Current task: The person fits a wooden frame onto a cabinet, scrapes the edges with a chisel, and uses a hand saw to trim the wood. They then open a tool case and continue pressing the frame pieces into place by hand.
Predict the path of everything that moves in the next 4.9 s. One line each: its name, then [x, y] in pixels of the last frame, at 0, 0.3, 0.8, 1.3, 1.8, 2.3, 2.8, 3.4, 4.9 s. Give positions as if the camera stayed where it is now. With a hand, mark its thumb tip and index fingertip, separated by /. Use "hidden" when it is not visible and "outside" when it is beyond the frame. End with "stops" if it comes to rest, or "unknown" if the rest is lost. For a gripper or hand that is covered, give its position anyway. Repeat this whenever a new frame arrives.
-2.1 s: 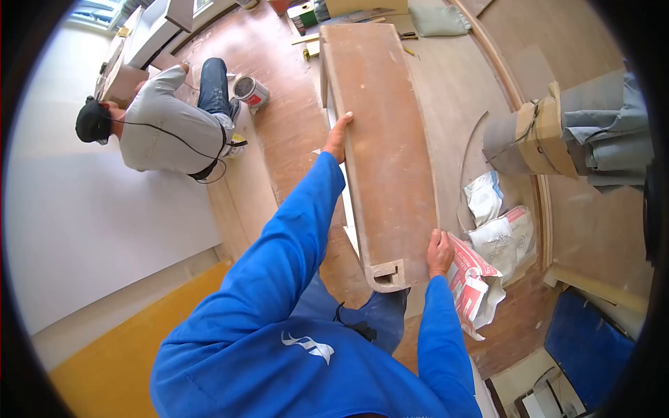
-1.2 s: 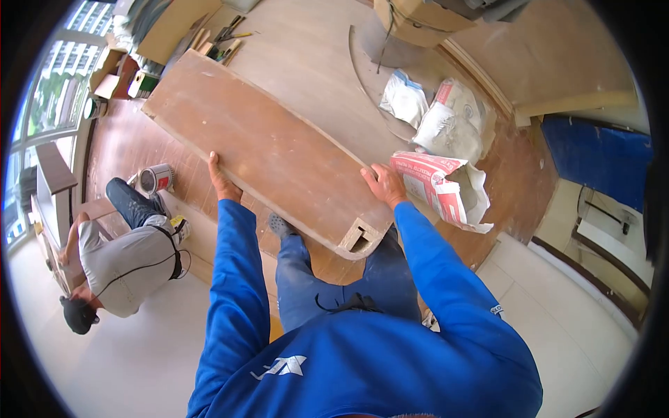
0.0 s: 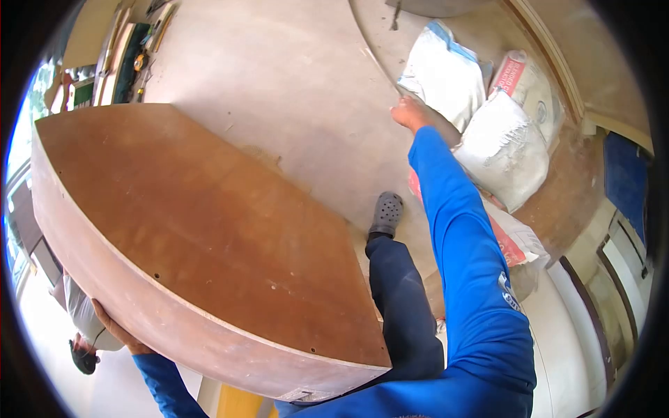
wooden cabinet with white interior: [199, 251] [209, 237] [217, 190] [224, 162] [236, 148] [253, 128] [282, 118] [290, 106] [295, 104]
thin curved wood strip: [374, 57] [444, 54] [514, 152] [504, 169] stops
left hand: [95, 300]/[108, 279] [89, 285]/[105, 259] [77, 266]/[93, 236] [69, 264]/[85, 240] [52, 237]/[93, 178] [61, 127]/[123, 88] outside outside outside
right hand: [391, 104]/[399, 99] [498, 112]/[492, 107] [570, 233]/[571, 224] [392, 365]/[410, 324] [410, 345]/[439, 307] [477, 324]/[472, 277] [426, 249]/[455, 226] [455, 177]/[470, 168] [445, 122]/[460, 125]

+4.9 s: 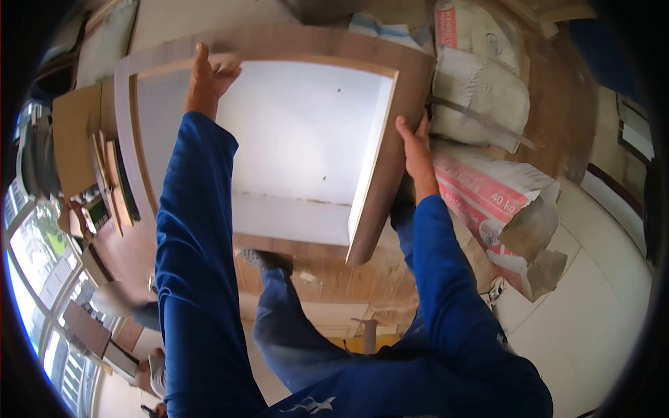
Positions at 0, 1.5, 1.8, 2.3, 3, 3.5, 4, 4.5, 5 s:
wooden cabinet with white interior: [282, 146] [262, 138] [262, 138] [262, 138] [262, 138] [262, 138] [262, 138] [260, 130] [246, 129]
left hand: [199, 41]/[217, 55] [284, 406]/[287, 398] [277, 402]/[282, 397] [244, 392]/[247, 382] [211, 238]/[209, 223] [235, 232]/[232, 226] [203, 195]/[185, 174] [126, 170]/[131, 159] [132, 171]/[140, 167]
right hand: [400, 112]/[419, 103] [282, 409]/[280, 400] [287, 408]/[292, 403] [260, 413]/[263, 409] [270, 279]/[268, 274] [338, 315]/[342, 306] [353, 252]/[371, 237] [354, 196]/[406, 189] [362, 193]/[408, 183]

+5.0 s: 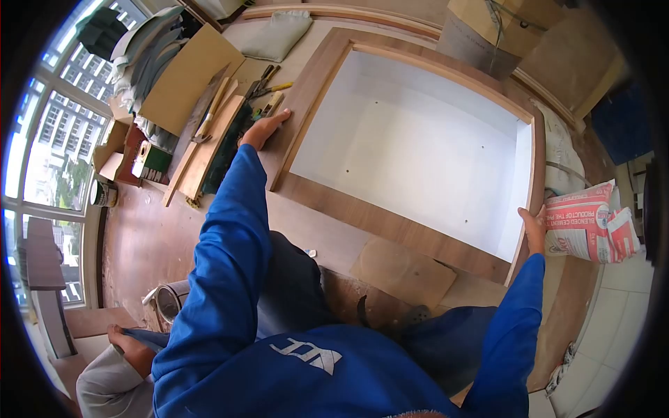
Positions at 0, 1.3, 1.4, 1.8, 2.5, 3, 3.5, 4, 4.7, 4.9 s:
wooden cabinet with white interior: [408, 152] [409, 172] [408, 173] [408, 174] [423, 151] [424, 156] [424, 149] [417, 153] stops
left hand: [290, 107]/[282, 123] [305, 120]/[285, 107] [308, 120]/[286, 105] [305, 107]/[282, 100] [309, 117]/[288, 99] [305, 115]/[287, 99] [306, 115]/[288, 104] [308, 109]/[304, 102] [297, 110]/[290, 111] [305, 111]/[301, 108]

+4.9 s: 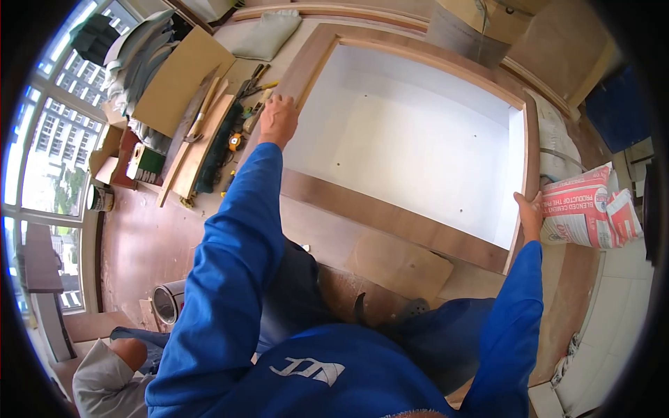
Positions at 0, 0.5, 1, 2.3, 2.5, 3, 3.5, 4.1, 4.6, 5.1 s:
left hand: [292, 105]/[288, 102] [292, 105]/[288, 104] [290, 107]/[286, 100] [293, 106]/[289, 102] [292, 101]/[271, 95] [278, 102]/[269, 110] [272, 101]/[269, 101] [299, 94]/[274, 85] [351, 110]/[347, 95] [305, 67]/[293, 64]

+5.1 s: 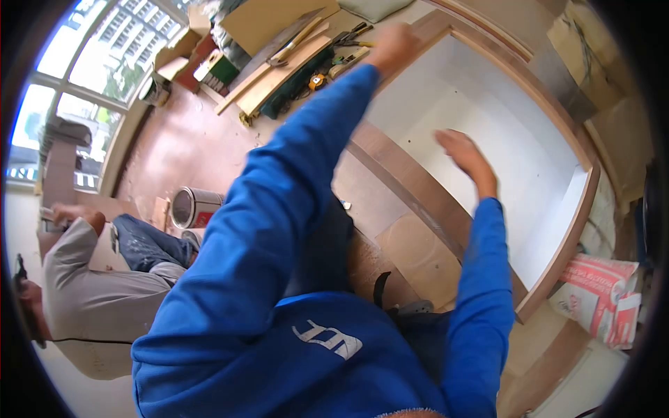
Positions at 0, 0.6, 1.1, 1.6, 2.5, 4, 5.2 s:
left hand: [420, 38]/[409, 31] [328, 41]/[319, 45] [342, 76]/[349, 71] [350, 71]/[355, 72] [357, 67]/[356, 71] [330, 66]/[330, 66] [356, 40]/[359, 34]
right hand: [437, 132]/[441, 132] [380, 167]/[397, 143] [365, 101]/[380, 92] [377, 96]/[388, 97] [373, 95]/[386, 95] [373, 95]/[384, 91] [369, 99]/[381, 94]

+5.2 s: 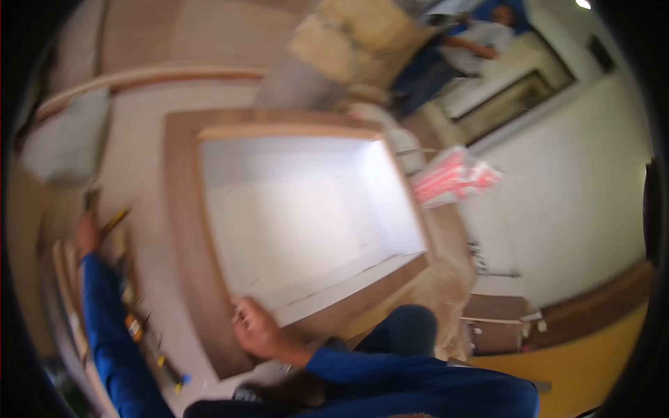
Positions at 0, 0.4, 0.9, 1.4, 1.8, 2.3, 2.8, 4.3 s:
dark-handled chisel: [88, 204] [88, 204] [90, 212] [79, 195] [234, 327] [258, 190] [217, 136] [216, 148]
left hand: [95, 219]/[91, 207] [96, 230]/[87, 223] [90, 233]/[86, 232] [73, 203]/[71, 198] [172, 299]/[170, 281] [185, 202]/[155, 193] [189, 207]/[166, 217] [190, 206]/[168, 217]
right hand: [237, 316]/[233, 297] [237, 315]/[234, 291] [238, 315]/[235, 292] [237, 311]/[236, 291] [249, 312]/[256, 272] [254, 184]/[250, 180] [220, 137]/[216, 137] [219, 147]/[219, 150]

